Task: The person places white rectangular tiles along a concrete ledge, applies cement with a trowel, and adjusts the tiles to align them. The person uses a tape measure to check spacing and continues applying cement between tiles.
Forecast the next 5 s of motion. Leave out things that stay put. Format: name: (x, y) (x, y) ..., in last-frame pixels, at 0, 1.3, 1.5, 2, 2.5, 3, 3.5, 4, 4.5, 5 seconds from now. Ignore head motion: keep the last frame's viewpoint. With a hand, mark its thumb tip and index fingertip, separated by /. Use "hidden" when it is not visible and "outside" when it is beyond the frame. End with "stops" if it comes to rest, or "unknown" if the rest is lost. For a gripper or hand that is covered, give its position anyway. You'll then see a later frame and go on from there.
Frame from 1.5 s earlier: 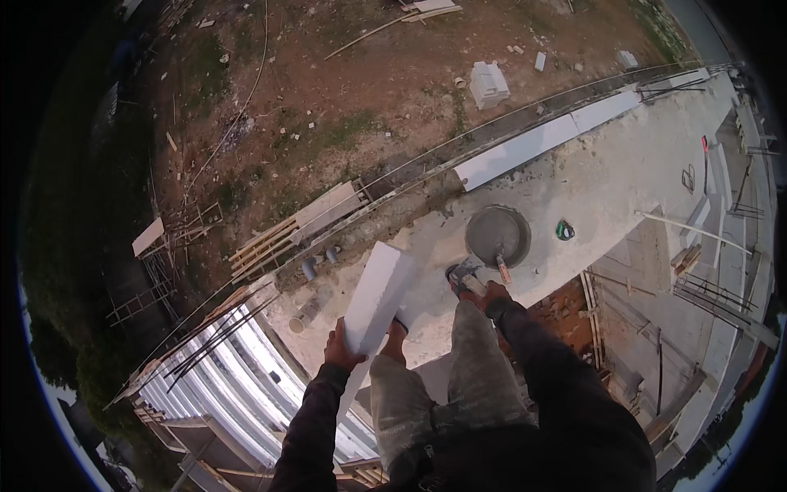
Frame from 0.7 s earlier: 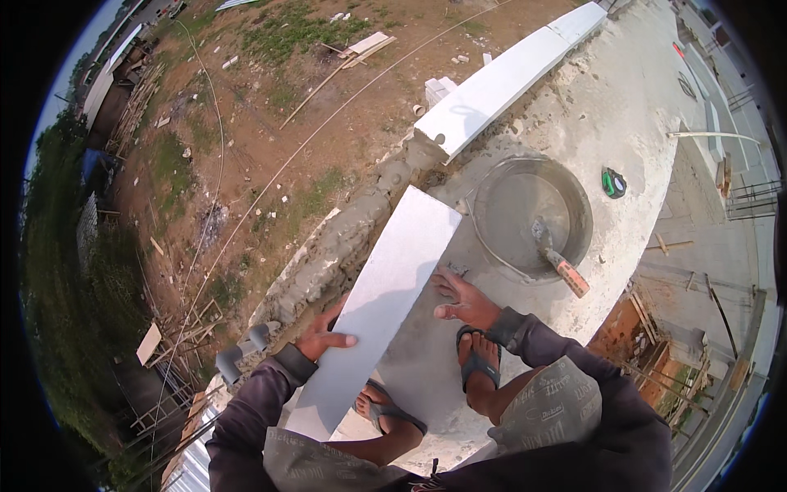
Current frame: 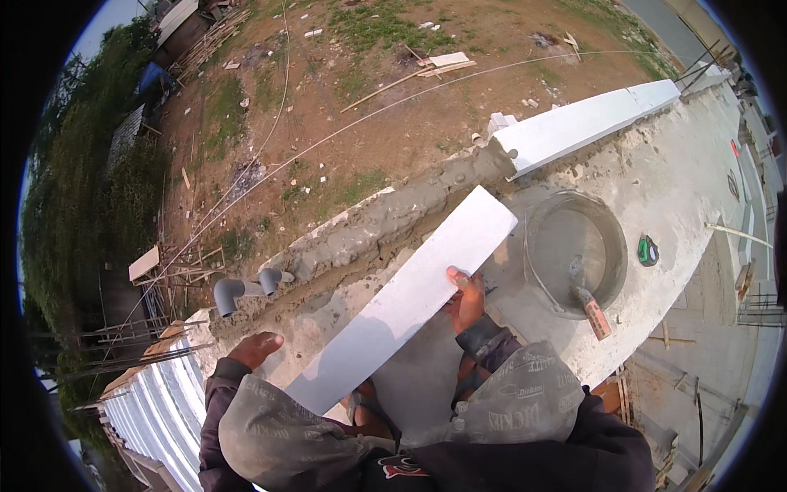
long white block: (403, 305) (407, 273) (407, 271) (403, 277) (399, 263) (399, 263) (348, 315) (261, 278) (247, 237) (421, 125)
left hand: (283, 344)/(274, 336) (289, 338)/(290, 329) (287, 339)/(289, 329) (300, 320)/(298, 320) (296, 294)/(286, 304) (304, 293)/(285, 305) (244, 355)/(240, 352) (146, 310)/(119, 293) (234, 187)/(135, 93) (373, 241)/(298, 124)
right hand: (453, 272)/(454, 261) (477, 243)/(467, 238) (474, 242)/(466, 237) (489, 237)/(478, 228) (490, 230)/(482, 223) (490, 230)/(480, 222) (478, 277)/(453, 259) (436, 286)/(402, 279) (482, 224)/(461, 139) (478, 32)/outside

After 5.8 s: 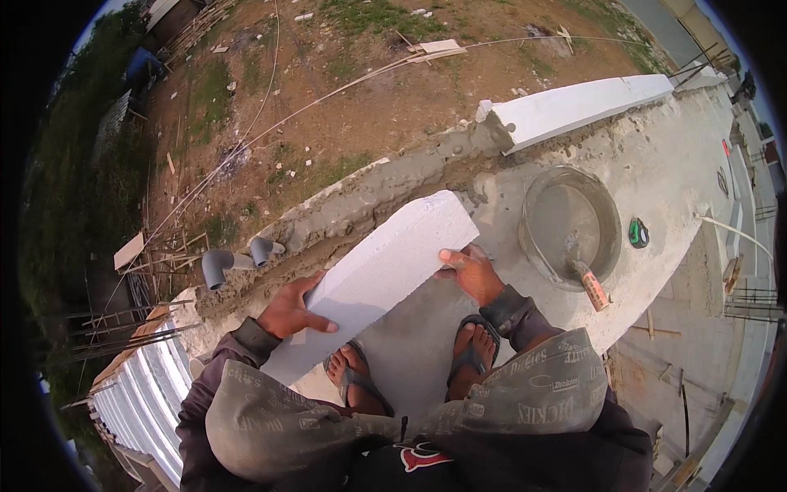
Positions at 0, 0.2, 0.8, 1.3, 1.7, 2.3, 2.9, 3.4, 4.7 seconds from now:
long white block: (375, 277) (374, 296) (378, 281) (367, 285) (367, 291) (351, 297) (362, 295) stops
hatchet with wooden handle: (480, 255) (482, 274) (490, 264) (461, 254) (459, 251) (466, 239) (476, 223) (485, 216) (469, 258)
left hand: (333, 329)/(327, 273) (345, 332)/(341, 291) (354, 309)/(346, 272) (366, 320)/(366, 260) (371, 319)/(372, 260) (371, 327)/(367, 277) (341, 338)/(329, 286) (339, 343)/(326, 290) (376, 318)/(375, 273)
right hand: (441, 253)/(440, 235) (473, 294)/(489, 269) (487, 286)/(489, 275) (461, 272)/(468, 258) (461, 262)/(469, 248) (467, 258)/(475, 251) (470, 253)/(479, 241) (472, 246)/(486, 230) (467, 280)/(478, 265)

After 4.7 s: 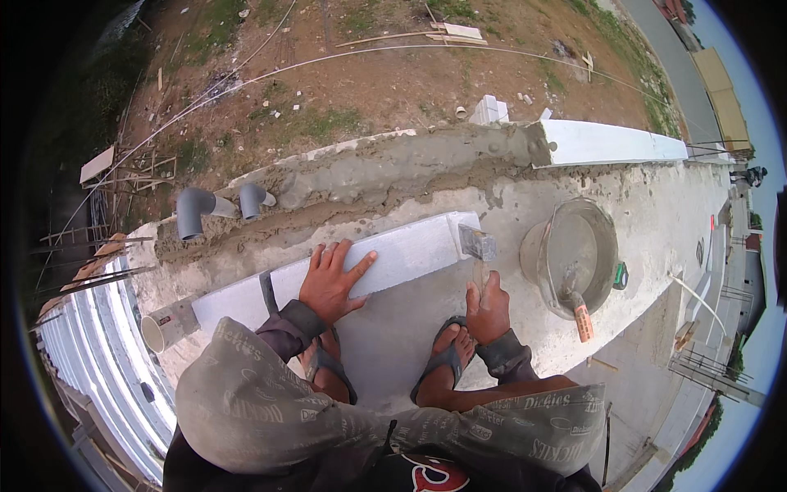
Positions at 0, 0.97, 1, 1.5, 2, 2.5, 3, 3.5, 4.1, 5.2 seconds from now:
long white block: (350, 268) (351, 271) (350, 270) (353, 267) (350, 264) (352, 263) (352, 263) (352, 263) (373, 243) (379, 239)
hatchet with wooden handle: (480, 262) (516, 272) (512, 272) (498, 225) (458, 228) (475, 223) (472, 237) (457, 257) (487, 256) (463, 244)
left hand: (359, 299)/(373, 252) (350, 304)/(365, 257) (349, 304)/(364, 257) (338, 302)/(355, 258) (337, 299)/(355, 255) (335, 300)/(353, 255) (338, 298)/(356, 254) (342, 297)/(355, 250) (357, 251)/(363, 224) (361, 272)/(366, 213)
right hand: (469, 282)/(484, 270) (495, 286)/(504, 287) (499, 289)/(508, 290) (481, 252)/(490, 254) (456, 247)/(465, 248) (464, 244)/(471, 246) (467, 257)/(476, 259) (454, 272)/(461, 272) (482, 278)/(488, 273) (459, 262)/(469, 262)

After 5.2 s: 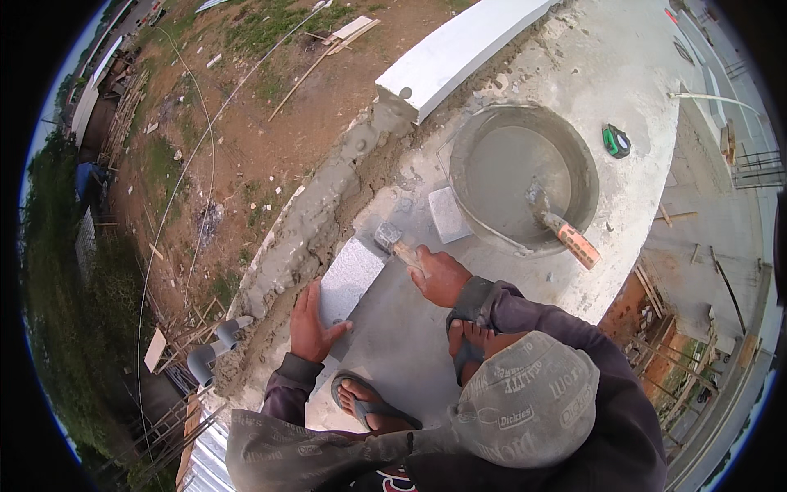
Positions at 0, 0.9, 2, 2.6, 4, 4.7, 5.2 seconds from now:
long white block: (341, 292) (342, 297) (340, 342) (324, 362) (352, 336) (318, 357) (328, 325)
hatchet with wooden handle: (402, 250) (433, 236) (478, 273) hidden (486, 272) stops
left hand: (346, 326)/(314, 280) (349, 329)/(316, 281) (383, 344)/(384, 320) (309, 422)/(271, 384) (348, 379)/(317, 338) (303, 399)/(287, 352) (283, 364)/(319, 298)
right hand: (408, 270)/(423, 259) (418, 267)/(430, 255) (475, 299)/(469, 259) (429, 314)/(378, 283) (424, 308)/(368, 282) (417, 330)/(351, 306) (461, 357)/(410, 305)

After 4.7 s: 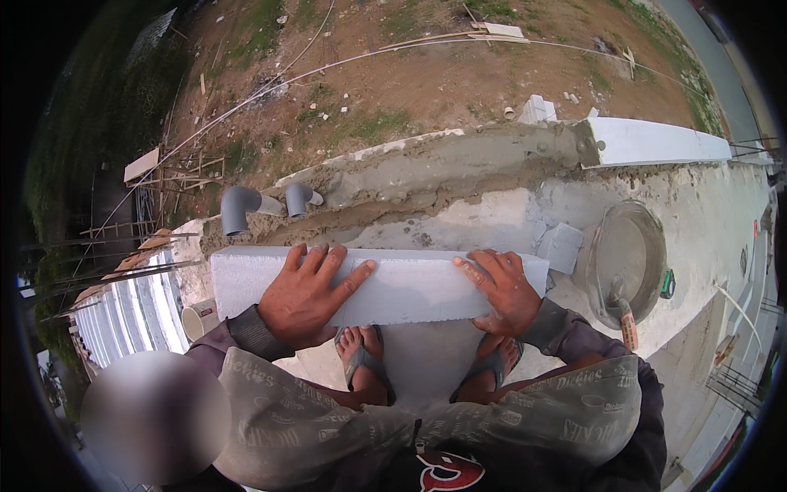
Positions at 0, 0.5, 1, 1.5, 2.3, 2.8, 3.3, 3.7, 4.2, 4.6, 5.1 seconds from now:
long white block: (387, 287) (459, 267) (530, 312) (491, 306) (446, 301) (504, 271) (509, 268) (523, 224) (463, 126) (458, 129) (448, 134)
left hand: (335, 318)/(369, 263) (389, 277)/(494, 242) (485, 281)/(557, 301) (432, 286)/(505, 272) (382, 306)/(436, 269) (474, 263)/(539, 287) (461, 248)/(530, 265) (390, 229)/(474, 163) (374, 173)/(406, 95) (378, 175)/(404, 105) (400, 175)/(427, 109)
right hand: (480, 319)/(457, 261) (515, 362)/(528, 297) (521, 421)/(562, 368) (519, 389)/(530, 329) (503, 357)/(488, 303) (491, 408)/(540, 350) (493, 399)/(540, 335) (586, 301)/(575, 215) (528, 151)/(486, 97) (519, 150)/(477, 103) (532, 162)/(492, 108)

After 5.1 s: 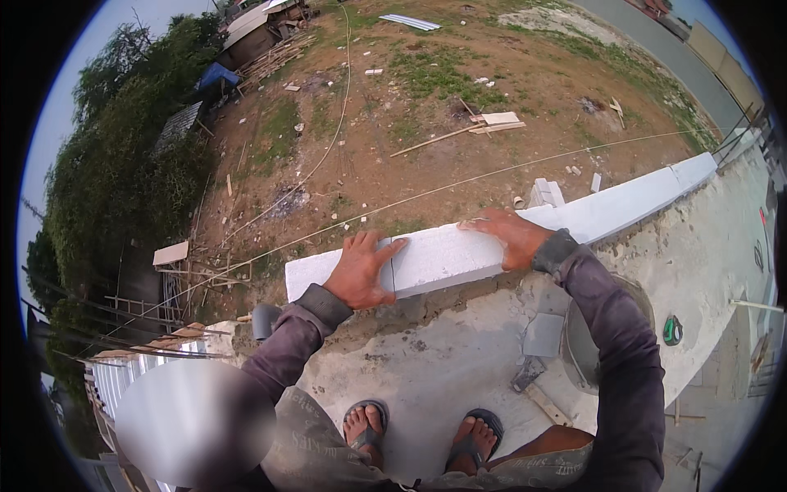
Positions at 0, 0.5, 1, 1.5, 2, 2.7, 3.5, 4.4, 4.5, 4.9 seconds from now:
long white block: (424, 258) (411, 256) (430, 258) (450, 250) (460, 258) (402, 365) (422, 357) (400, 362) stops
hatchet with wooden handle: (537, 394) (537, 394) (537, 394) (537, 394) (537, 394) (537, 394) (536, 394) (520, 338) (509, 338) (501, 341)
left hand: (388, 297)/(403, 241) (407, 291)/(413, 236) (428, 293)/(425, 238) (387, 300)/(395, 245) (372, 326)/(379, 264) (347, 407)/(353, 366) (382, 390)/(403, 346) (477, 370)/(463, 322) stops
right hand: (503, 266)/(460, 227) (523, 248)/(477, 211) (526, 248)/(484, 213) (493, 248)/(451, 220) (497, 271)/(456, 238) (439, 379)/(410, 353) (521, 424)/(539, 404) (508, 361)/(523, 347) (504, 354)/(516, 344) (504, 354)/(514, 350)

